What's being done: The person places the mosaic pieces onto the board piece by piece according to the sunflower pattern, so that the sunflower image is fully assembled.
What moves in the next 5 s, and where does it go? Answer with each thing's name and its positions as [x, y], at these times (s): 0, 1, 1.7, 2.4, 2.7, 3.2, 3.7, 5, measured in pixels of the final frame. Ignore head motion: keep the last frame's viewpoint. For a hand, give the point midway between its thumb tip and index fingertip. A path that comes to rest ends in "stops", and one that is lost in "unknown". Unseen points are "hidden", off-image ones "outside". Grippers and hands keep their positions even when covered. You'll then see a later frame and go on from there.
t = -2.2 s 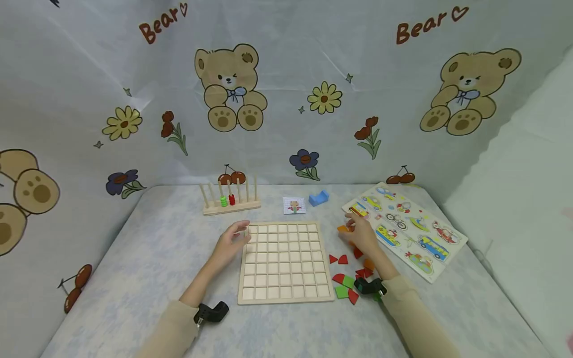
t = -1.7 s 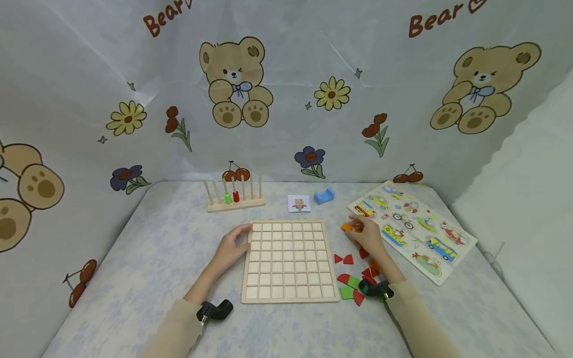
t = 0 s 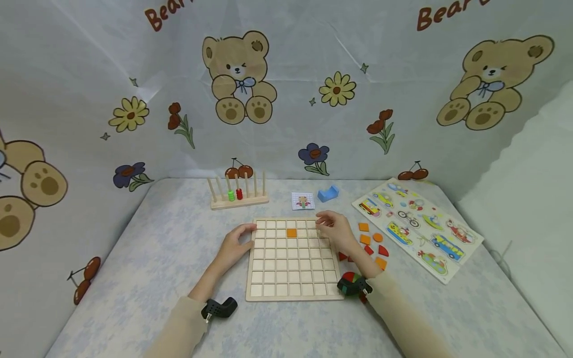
red triangle tile: [342, 257] [343, 256] [316, 233] [304, 228] stops
right hand: [320, 221] [344, 255] [318, 232] [301, 229] [300, 230] [302, 229] [352, 234] [379, 264]

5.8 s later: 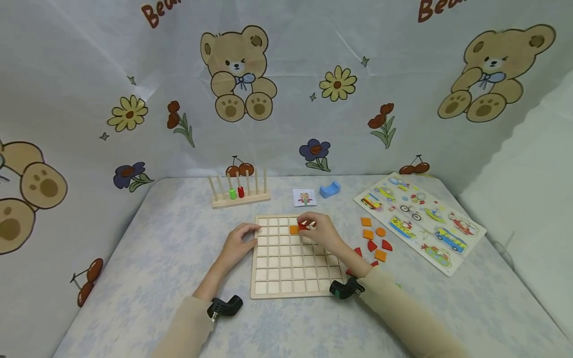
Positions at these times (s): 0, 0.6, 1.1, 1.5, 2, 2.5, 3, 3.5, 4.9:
red triangle tile: [303, 227] [284, 228] stops
right hand: [302, 227] [284, 228] [283, 228] [283, 227] [283, 227] [284, 226] [317, 223] [375, 229] [378, 232]

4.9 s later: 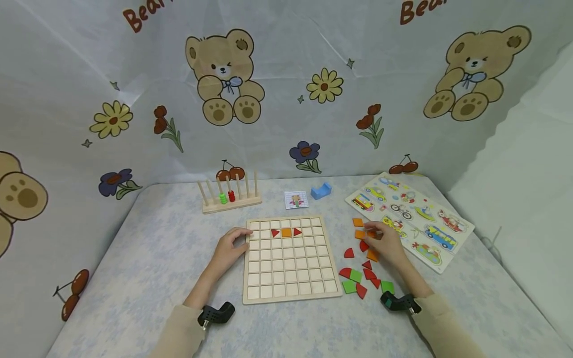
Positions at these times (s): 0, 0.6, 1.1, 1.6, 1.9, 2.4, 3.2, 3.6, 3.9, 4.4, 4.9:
orange square tile: [360, 235] [357, 233] [292, 236] [277, 241] stops
orange round tile: [370, 232] [370, 232] [370, 232] [370, 232] [370, 232] [370, 232] [364, 230] [320, 230] [294, 237] [288, 242] [287, 243]
right hand: [369, 231] [359, 230] [294, 237] [277, 242] [279, 240] [337, 225] [363, 229] [322, 229] [295, 237] [288, 242] [340, 217]

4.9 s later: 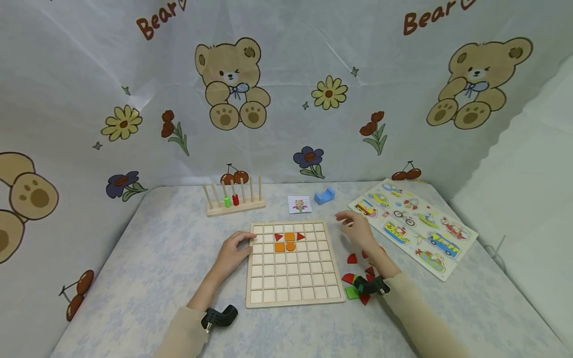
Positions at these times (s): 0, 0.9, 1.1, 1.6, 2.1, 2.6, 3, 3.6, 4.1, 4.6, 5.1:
orange square tile: [352, 230] [336, 234] [314, 241] [302, 245] stops
orange square tile: [375, 261] [375, 261] [375, 261] [375, 261] [375, 261] [375, 261] [376, 261] [321, 253] [293, 255] stops
right hand: [343, 222] [337, 233] [314, 241] [302, 246] [311, 243] [373, 246] [379, 261] [323, 253] [294, 257] [303, 255] [366, 260]

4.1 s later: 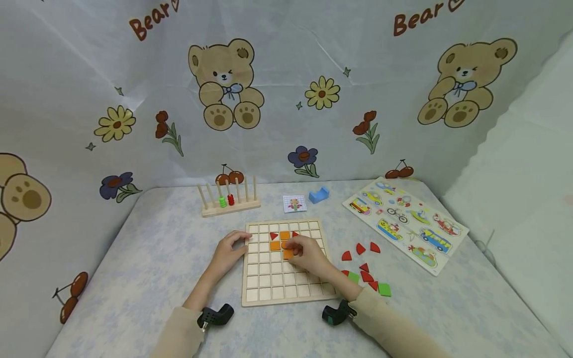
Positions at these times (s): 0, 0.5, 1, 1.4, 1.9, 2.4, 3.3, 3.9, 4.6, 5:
red triangle tile: [364, 267] [364, 267] [365, 267] [365, 267] [365, 265] [365, 264] [298, 252] stops
right hand: [289, 256] [298, 253] [360, 257] [370, 267] [368, 264] [367, 264] [298, 255] [317, 249] [369, 276] [376, 282]

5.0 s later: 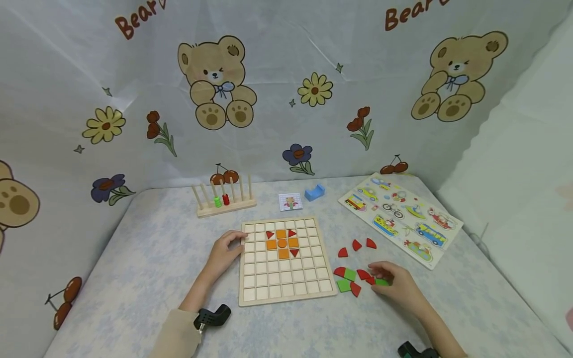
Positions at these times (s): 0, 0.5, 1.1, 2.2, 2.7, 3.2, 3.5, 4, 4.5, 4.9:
red triangle tile: [371, 280] [343, 261] [276, 254] stops
green square tile: [381, 283] [381, 283] [381, 283] [381, 280] [366, 273] [289, 263] stops
right hand: [373, 279] [346, 262] [277, 255] [367, 276] [366, 273] [290, 264] [286, 263] [297, 259] [352, 272] [349, 264]

